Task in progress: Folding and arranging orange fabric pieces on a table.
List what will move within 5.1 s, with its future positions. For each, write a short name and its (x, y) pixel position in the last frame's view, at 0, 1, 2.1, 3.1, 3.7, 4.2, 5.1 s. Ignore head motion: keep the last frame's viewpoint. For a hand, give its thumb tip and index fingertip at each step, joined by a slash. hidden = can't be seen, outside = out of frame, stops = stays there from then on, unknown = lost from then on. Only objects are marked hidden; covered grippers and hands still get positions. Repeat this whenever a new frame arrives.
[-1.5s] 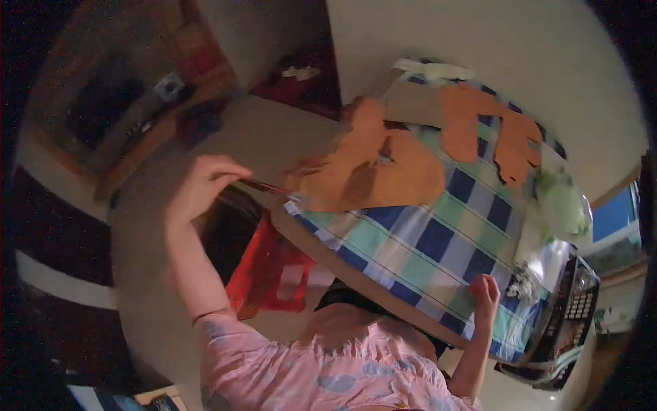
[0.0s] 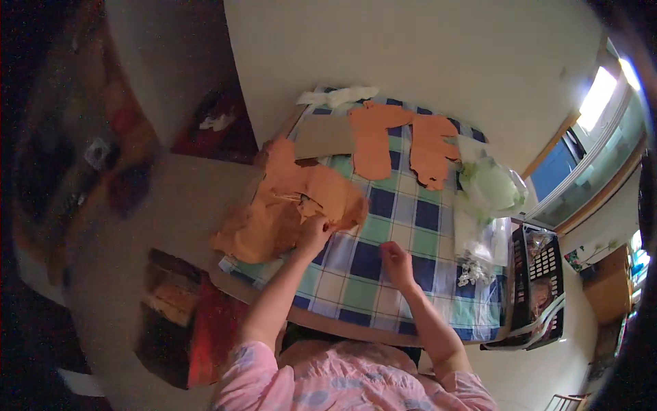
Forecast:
orange foil letter A balloon: (293, 203) (296, 212) (296, 212) (294, 207) (298, 206) (283, 209) (421, 216)
left hand: (332, 227)/(332, 226) (159, 309)/(156, 307) (157, 268)/(162, 274) (171, 261)/(165, 269) (164, 263)/(152, 260) (315, 220)/(308, 203) (389, 220)/(388, 192)
right hand: (384, 254)/(382, 247) (367, 235)/(360, 224) (365, 236)/(357, 222) (364, 236)/(357, 222) (371, 229)/(365, 221) (344, 183)/(341, 179) (431, 253)/(436, 260)

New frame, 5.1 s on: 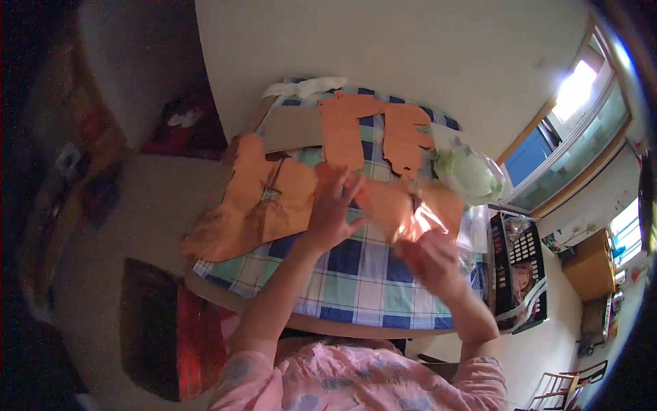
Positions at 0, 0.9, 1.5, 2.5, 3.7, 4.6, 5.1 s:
orange foil letter A balloon: (395, 209) (365, 235) (367, 228) (325, 212) stops
orange foil letter E balloon: (406, 139) (406, 139) (406, 139) (416, 134) (399, 181) (383, 232) (384, 232)
left hand: (363, 213)/(360, 185) (310, 241)/(316, 231) (309, 244)/(310, 238) (397, 183)/(402, 169) (222, 211)/(216, 221) (201, 334)/(196, 327) (346, 271)/(350, 249)
right hand: (407, 247)/(413, 255) (383, 279)/(389, 260) (445, 222)/(453, 209) (408, 166)/(408, 167) (397, 230)/(400, 225) (351, 317)/(345, 298) (373, 257)/(376, 236)

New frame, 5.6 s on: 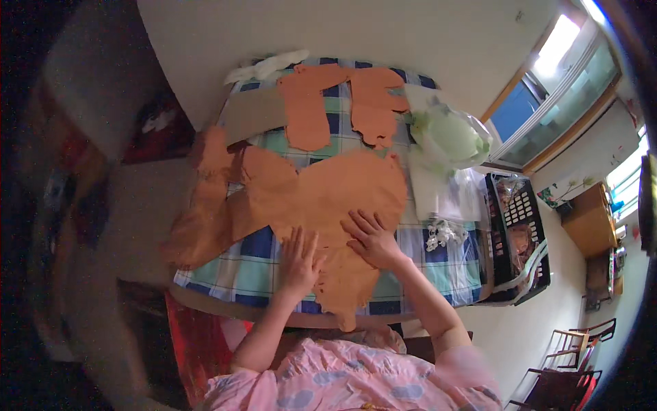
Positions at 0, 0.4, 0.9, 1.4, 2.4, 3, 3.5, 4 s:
orange foil letter E balloon: (351, 211) (346, 217) (350, 223) (350, 218) (334, 175) stops
orange foil letter L balloon: (305, 106) (305, 106) (305, 106) (305, 106) (300, 89) (301, 90) (306, 88) (299, 88)
left hand: (324, 258)/(318, 234) (332, 252)/(329, 231) (333, 252)/(329, 230) (338, 258)/(339, 237) (304, 155)/(303, 148) (310, 150)/(312, 147) (307, 141)/(307, 141) (312, 153)/(311, 150)
right hand: (353, 241)/(348, 221) (364, 231)/(362, 211) (385, 226)/(389, 206) (379, 230)/(383, 209) (318, 162)/(313, 147) (321, 157)/(316, 146) (321, 145)/(320, 143) (325, 130)/(328, 128)

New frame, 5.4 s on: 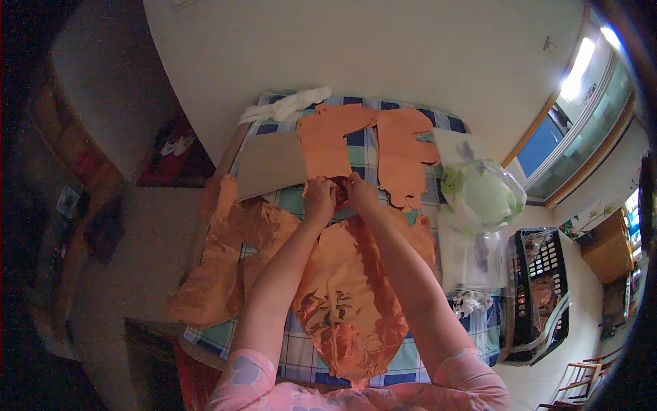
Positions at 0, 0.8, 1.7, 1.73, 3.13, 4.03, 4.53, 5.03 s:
orange foil letter L balloon: (325, 147) (321, 144) (361, 92) (359, 89) (410, 278) (388, 243) (376, 294) (378, 295)
left hand: (333, 189)/(330, 186) (330, 202)/(328, 188) (341, 186)/(335, 169) (338, 185)/(332, 168) (425, 195)/(414, 166) (374, 268)/(377, 246) (353, 356)/(365, 343) (349, 357)/(363, 345)
right hand: (345, 183)/(350, 180) (345, 183)/(345, 176) (410, 100)/(405, 93) (414, 93)/(409, 86) (485, 186)/(486, 183) (408, 226)/(403, 214) (407, 274)/(411, 254) (401, 305)/(400, 288)

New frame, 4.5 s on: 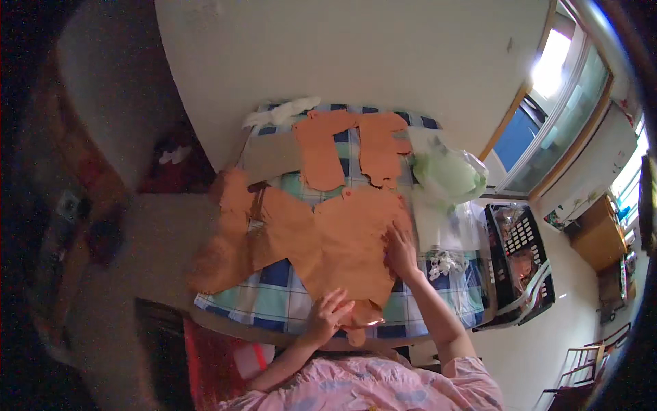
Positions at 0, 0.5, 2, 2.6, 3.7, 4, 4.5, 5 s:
left hand: (343, 318)/(353, 303) (339, 321)/(351, 307) (359, 292)/(366, 268) (363, 293)/(368, 268) (362, 293)/(358, 262) (363, 296)/(360, 262) (356, 285)/(357, 264) (364, 273)/(368, 254)
right hand: (388, 246)/(390, 227) (384, 272)/(382, 256) (388, 269)/(386, 252) (387, 270)/(386, 252) (388, 259)/(393, 254) (384, 271)/(384, 260) (375, 282)/(369, 265) (375, 290)/(370, 272)

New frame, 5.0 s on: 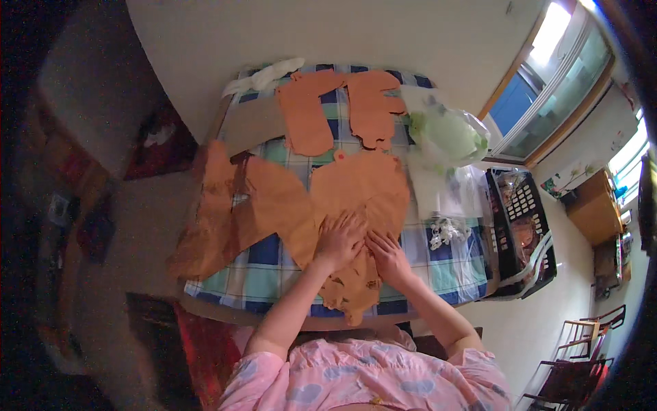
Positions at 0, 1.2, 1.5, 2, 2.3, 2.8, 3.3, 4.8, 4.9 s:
right hand: (374, 261)/(367, 241) (383, 184)/(384, 176) (362, 202)/(362, 183) (356, 204)/(359, 181) (354, 198)/(358, 180) (358, 196)/(353, 182) (358, 192)/(359, 187) (366, 202)/(365, 196) (364, 202)/(364, 196)

